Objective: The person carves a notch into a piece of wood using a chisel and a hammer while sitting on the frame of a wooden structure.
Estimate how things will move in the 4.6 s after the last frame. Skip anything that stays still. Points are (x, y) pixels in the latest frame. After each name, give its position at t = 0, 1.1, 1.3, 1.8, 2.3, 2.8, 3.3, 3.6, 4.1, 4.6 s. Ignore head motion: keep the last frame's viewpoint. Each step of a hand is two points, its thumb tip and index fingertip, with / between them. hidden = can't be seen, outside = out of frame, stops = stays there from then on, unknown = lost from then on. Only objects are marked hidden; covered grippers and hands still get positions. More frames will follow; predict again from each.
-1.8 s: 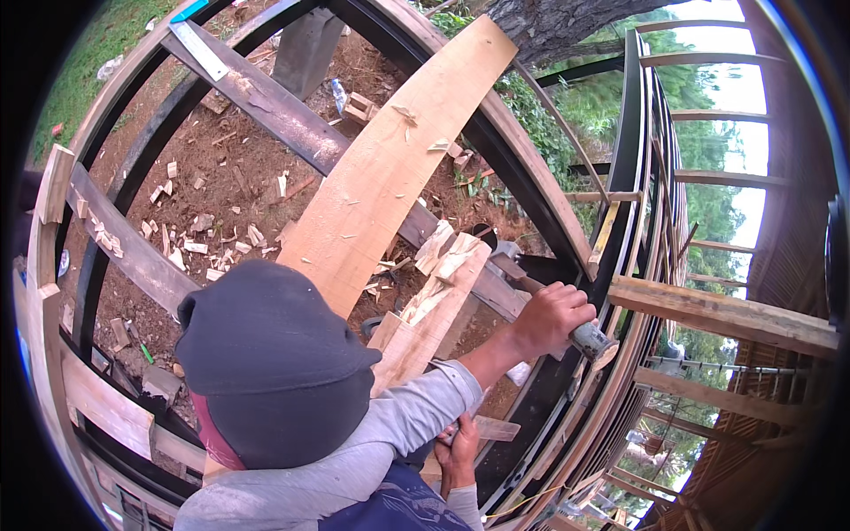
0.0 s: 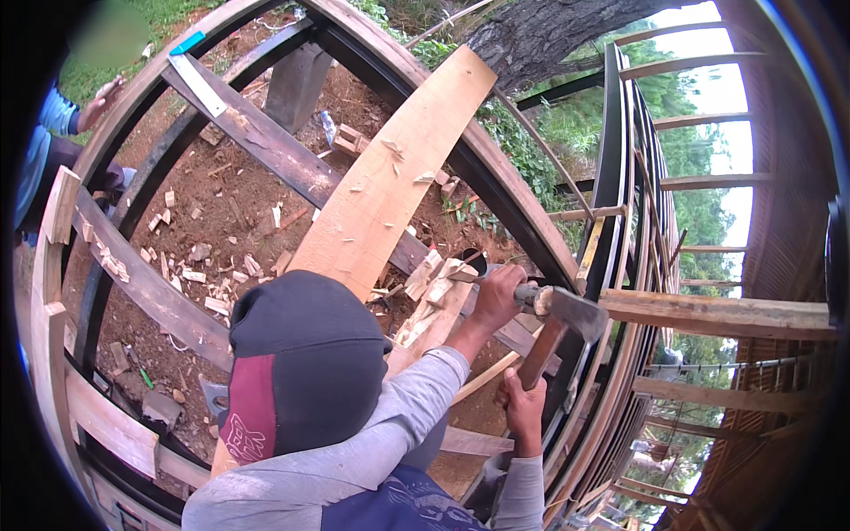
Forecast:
wood chisel with metal collar: (505, 288) (447, 291) (395, 249) (471, 264) (515, 356) (488, 326) (483, 331) (491, 334) (488, 339) (525, 277)
hatchet-style hammer with wooden handle: (547, 342) (437, 376) (438, 380) (440, 379) (451, 373) (574, 381) (542, 377) (688, 508) (673, 499) (517, 427)
left hand: (539, 294)/(531, 291) (474, 276)/(467, 274) (427, 232)/(419, 233) (467, 268)/(455, 261) (538, 360)/(527, 351) (507, 332)/(494, 322) (506, 339)/(491, 328) (511, 341)/(495, 329) (508, 346)/(496, 333) (544, 269)/(522, 256)
right hand: (553, 394)/(549, 402) (422, 379)/(413, 386) (423, 378)/(417, 384) (417, 382)/(415, 390) (431, 399)/(426, 392) (547, 403)/(550, 389) (532, 410)/(538, 398) (675, 476)/(669, 464) (642, 483)/(653, 462) (483, 444)/(482, 440)

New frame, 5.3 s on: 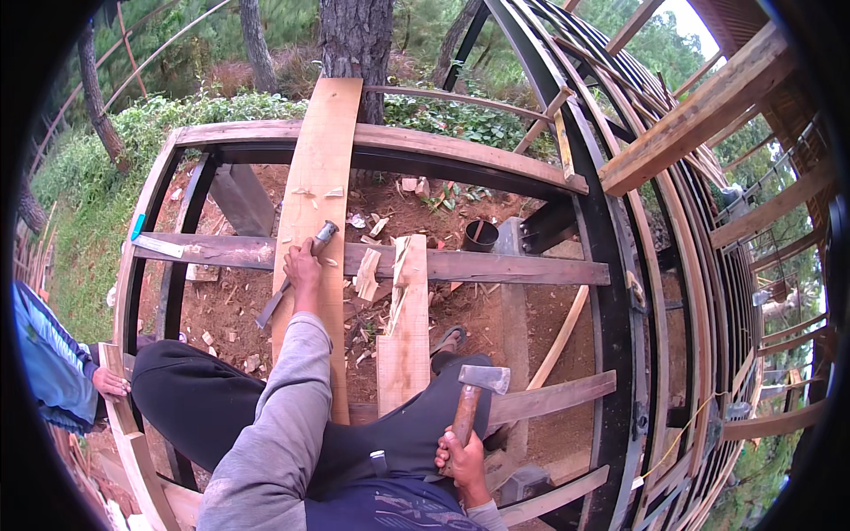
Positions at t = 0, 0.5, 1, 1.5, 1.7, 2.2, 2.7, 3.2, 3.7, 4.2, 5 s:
wood chisel with metal collar: (299, 269) (308, 272) (308, 272) (308, 272) (308, 272) (308, 272) (308, 272) (308, 272) (308, 272) (306, 274) (379, 177)
hatchet-style hammer with wooden handle: (467, 409) (465, 405) (471, 406) (632, 352) (655, 205) (584, 287) (612, 291) (585, 299) (580, 288) (578, 233) (604, 270)
short notched wooden beam: (405, 325) (405, 325) (405, 325) (432, 335) (412, 333) (417, 343) (388, 343) (399, 344) (390, 341) stops
split-off wood chunk: (367, 272) (379, 252) hidden hidden hidden hidden hidden hidden hidden hidden hidden
left hand: (320, 259)/(313, 240) (383, 276)/(385, 258) (380, 299)/(385, 315) (411, 315)/(410, 327) (407, 315)/(407, 327) (394, 312)/(423, 331) (374, 323)/(388, 333) (402, 324)/(373, 338) (384, 314)/(355, 311) (314, 285)/(294, 271) (379, 184)/(377, 178)
right hand: (447, 435)/(449, 433) (451, 429)/(450, 428) (453, 429)/(455, 430) (590, 402)/(602, 387) (631, 308)/(632, 291) (564, 346)/(577, 342) (595, 326)/(607, 323) (574, 319)/(587, 321) (579, 313)/(583, 322) (584, 277)/(582, 265) (606, 326)/(599, 293)

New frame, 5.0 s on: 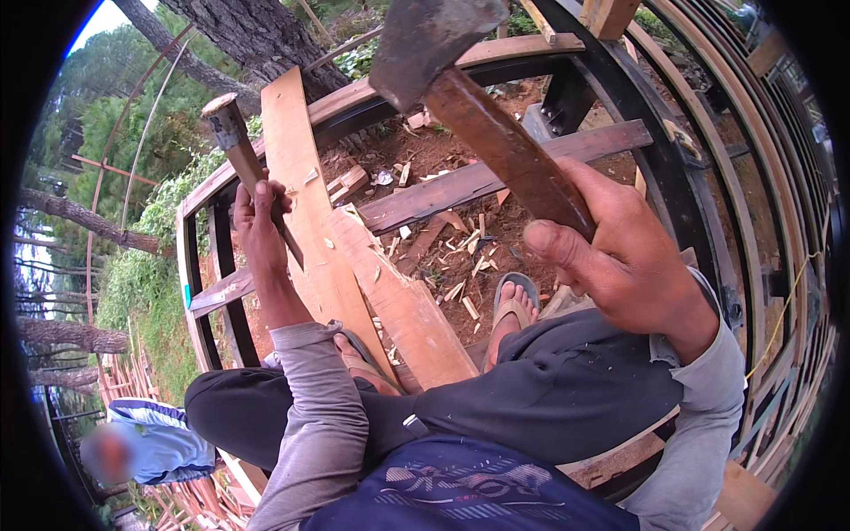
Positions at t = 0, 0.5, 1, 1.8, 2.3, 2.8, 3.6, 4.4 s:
wood chisel with metal collar: (252, 179) (264, 170) (303, 206) (435, 206) (447, 215) (429, 203) (412, 202) (412, 245)
hatchet-style hammer with wooden handle: (498, 139) (806, 368) (553, 258) (542, 251) (570, 250) (554, 210) (680, 33) (435, 254)
left hand: (261, 183)/(268, 173) (253, 159)/(282, 144) (301, 190)/(309, 203) (454, 204)/(439, 194) (462, 215)/(446, 205) (442, 199)/(426, 195) (421, 199)/(405, 195) (428, 238)/(414, 236)
right hand: (526, 238)/(526, 176) (738, 442)/(759, 327) (527, 289)/(532, 269) (529, 266)/(530, 263) (552, 265)/(559, 252) (533, 239)/(544, 221) (655, 29)/(636, 36) (460, 274)/(467, 242)

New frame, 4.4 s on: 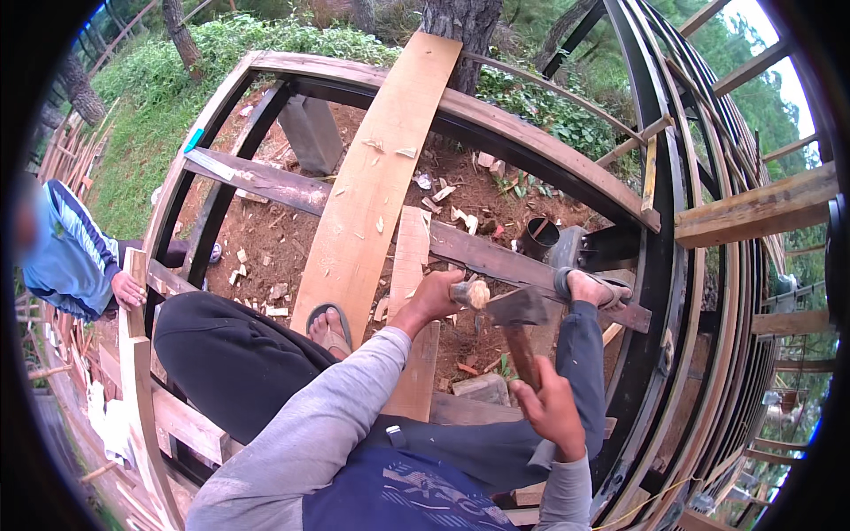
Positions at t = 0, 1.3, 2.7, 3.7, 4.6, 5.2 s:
wood chisel with metal collar: (454, 292) (508, 294) (503, 286) (515, 337) (511, 268) (511, 277)
hatchet-style hammer with wooden handle: (521, 348) (583, 354) (595, 323) (668, 378) (578, 357) (577, 357)
left hand: (471, 298)/(462, 288) (511, 300)/(514, 284) (505, 289)/(501, 276) (531, 356)/(528, 332) (526, 287)/(520, 268) (522, 301)/(523, 280)
right hand: (534, 377)/(546, 355) (569, 361)/(570, 355) (634, 366)/(625, 351) (652, 378)/(652, 365) (563, 361)/(561, 358) (563, 363)/(562, 356)

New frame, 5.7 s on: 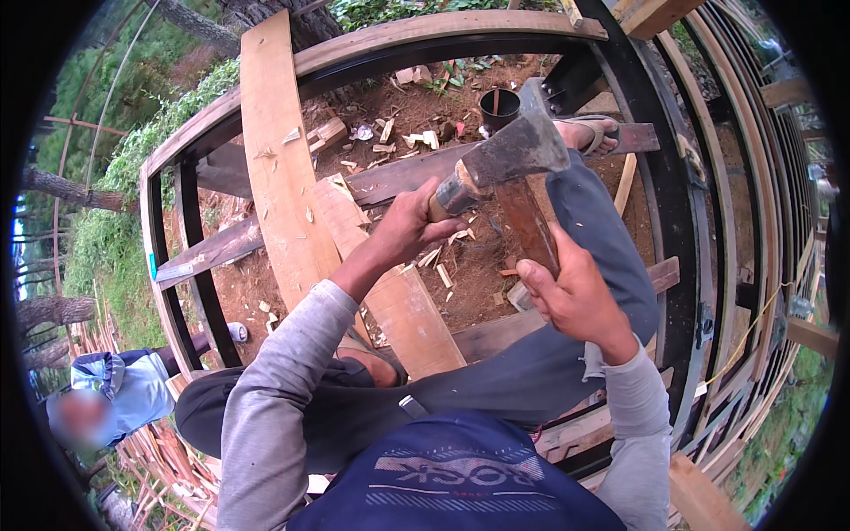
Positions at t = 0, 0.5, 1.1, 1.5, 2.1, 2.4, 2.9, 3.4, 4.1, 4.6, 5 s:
wood chisel with metal collar: (432, 208) (424, 218) (423, 228) (426, 225) (413, 220) (369, 173) (431, 188) (443, 193) (457, 211) (462, 223) (446, 228)
hatchet-style hammer with wooden handle: (525, 215) (508, 240) (506, 242) (504, 271) (511, 252) (550, 268) (533, 256) (535, 258) (690, 202) (768, 288) (782, 318)
left hand: (461, 230)/(455, 197) (459, 235)/(449, 205) (453, 247)/(439, 221) (451, 241)/(453, 215) (438, 234)/(434, 221) (403, 176)/(393, 184) (466, 201)/(454, 184) (476, 209)/(464, 189) (488, 231)/(465, 213) (483, 246)/(467, 219) (472, 255)/(469, 222)
right hand: (532, 257)/(539, 233) (535, 273)/(535, 247) (511, 288)/(530, 253) (510, 308)/(519, 274) (492, 307)/(498, 289) (530, 301)/(533, 297) (518, 282)/(523, 280) (520, 286)/(524, 283) (659, 223)/(640, 198) (768, 264)/(744, 267) unknown

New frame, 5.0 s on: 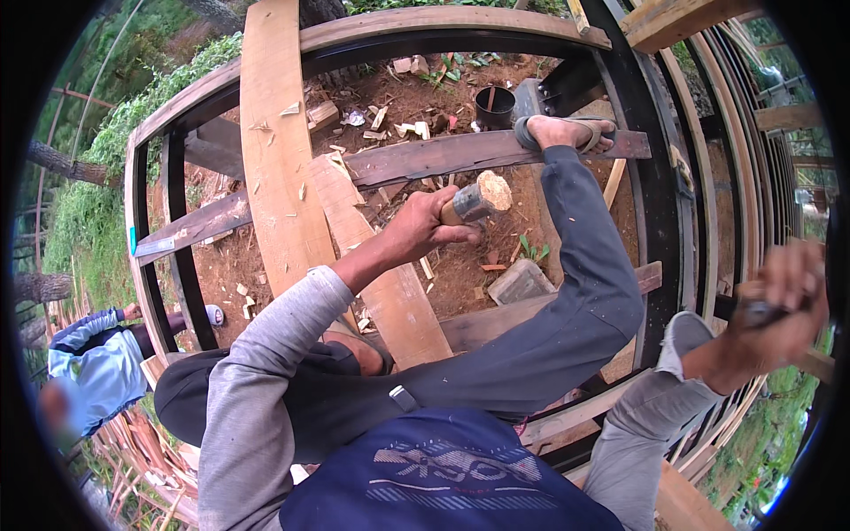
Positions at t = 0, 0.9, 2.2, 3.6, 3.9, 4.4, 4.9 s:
wood chisel with metal collar: (449, 212) (395, 285) (448, 193) (334, 197) (295, 155) (228, 180) (297, 152)
hatchet-style hammer with wooden handle: (770, 308) (600, 280) (557, 236) (743, 325) (542, 262) (494, 261) (493, 260)
left hand: (474, 240)/(472, 208) (421, 303)/(411, 283) (480, 210)/(472, 188) (395, 194)/(367, 195) (310, 147)/(292, 151) (188, 150)/(188, 161) (288, 131)/(267, 139)
right hand: (818, 273)/(801, 264) (566, 320)/(566, 314) (549, 263)/(547, 268) (737, 318)/(738, 286) (526, 284)/(525, 274) (484, 284)/(493, 287) (486, 284)/(496, 283)

